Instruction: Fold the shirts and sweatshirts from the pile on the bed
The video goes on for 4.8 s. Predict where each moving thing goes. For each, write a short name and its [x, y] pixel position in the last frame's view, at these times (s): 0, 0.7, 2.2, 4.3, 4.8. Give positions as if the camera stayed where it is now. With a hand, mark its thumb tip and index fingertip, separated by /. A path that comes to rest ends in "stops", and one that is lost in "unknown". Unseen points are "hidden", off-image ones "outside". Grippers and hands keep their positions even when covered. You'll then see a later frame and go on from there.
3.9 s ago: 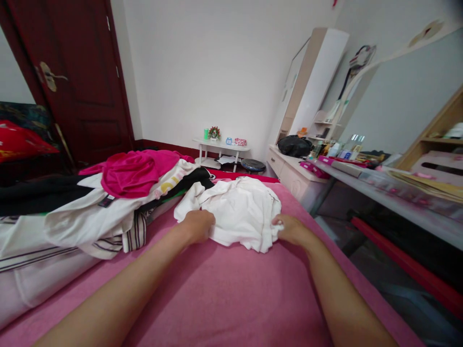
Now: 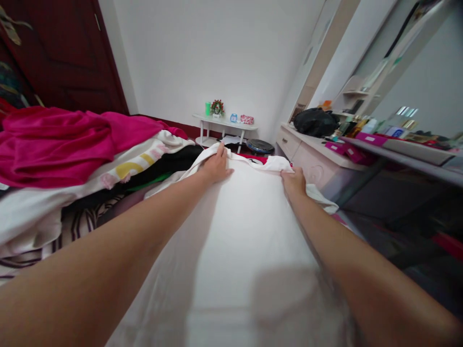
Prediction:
white long-sleeved shirt: [250, 231] [244, 234] [232, 344] [241, 244] [225, 252]
left hand: [232, 171]/[228, 151] [228, 195]/[226, 184] unknown
right hand: [282, 173]/[289, 167] [268, 195]/[272, 187] outside [228, 203]/[225, 195] [234, 205]/[228, 202]

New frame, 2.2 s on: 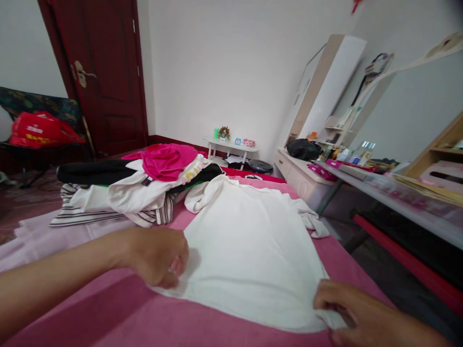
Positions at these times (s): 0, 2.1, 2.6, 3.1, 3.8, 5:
white long-sleeved shirt: [250, 239] [247, 229] [239, 229] [248, 229] [250, 225] [248, 224]
right hand: [339, 321]/[322, 310] [239, 202]/[237, 197] [243, 202]/[239, 201] [256, 196]/[253, 194] [263, 194]/[263, 186] [240, 186]/[244, 184]

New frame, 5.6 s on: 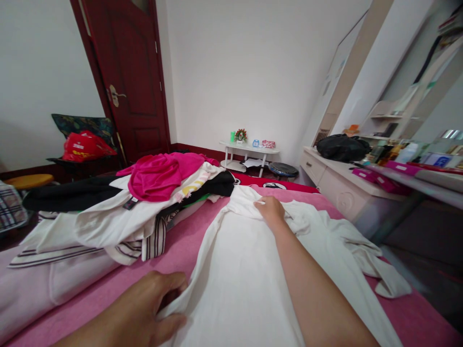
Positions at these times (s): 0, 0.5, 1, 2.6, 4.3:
white long-sleeved shirt: [269, 265] [288, 261] [289, 261] [304, 279] [292, 288]
left hand: [185, 318]/[180, 314] [246, 345]/[250, 334] unknown
right hand: [257, 202]/[260, 201] [288, 191]/[292, 191] [298, 195]/[295, 190] [319, 224]/[320, 226] unknown

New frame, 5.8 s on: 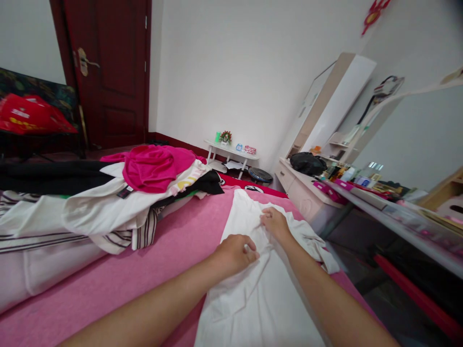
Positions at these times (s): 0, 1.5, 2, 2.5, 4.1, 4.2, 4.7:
white long-sleeved shirt: [268, 268] [260, 255] [259, 261] [260, 259] [272, 287] [271, 282] [264, 261]
left hand: [256, 256]/[255, 253] [247, 218]/[251, 211] [247, 206]/[250, 195] unknown

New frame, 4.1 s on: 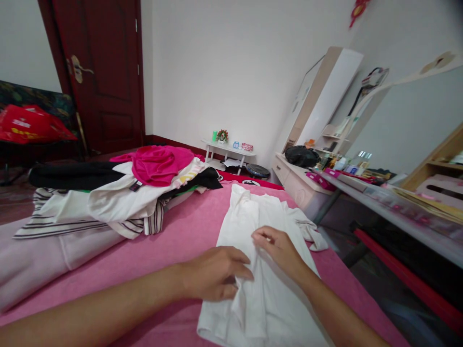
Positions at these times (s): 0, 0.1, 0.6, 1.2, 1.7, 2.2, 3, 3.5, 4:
white long-sleeved shirt: [264, 255] [264, 253] [258, 238] [257, 244] [257, 242] [256, 250] [262, 250] stops
left hand: [236, 292]/[256, 282] [239, 288]/[261, 290] [250, 285]/[268, 273] [254, 231]/[260, 243] [247, 205]/[246, 197] [245, 221]/[242, 210] outside/[252, 320] [249, 247]/[255, 236] [252, 269]/[260, 251]
right hand: [256, 238]/[255, 242] [257, 221]/[257, 218] [259, 209]/[259, 199] [259, 215]/[254, 207] [265, 216]/[260, 209] [262, 219]/[258, 212] [272, 296]/[260, 296] [288, 235]/[286, 232] [311, 211]/[309, 215]

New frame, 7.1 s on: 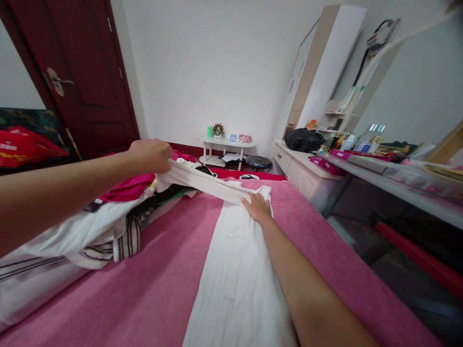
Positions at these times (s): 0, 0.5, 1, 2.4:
white long-sleeved shirt: [242, 246] [248, 250] [242, 238] [247, 259]
left hand: [162, 168]/[168, 164] [222, 268]/[234, 260] [281, 285]/[279, 294] [235, 219]/[242, 214]
right hand: [243, 198]/[250, 194] [250, 199]/[257, 189] [263, 193]/[260, 189] [259, 205]/[262, 199]

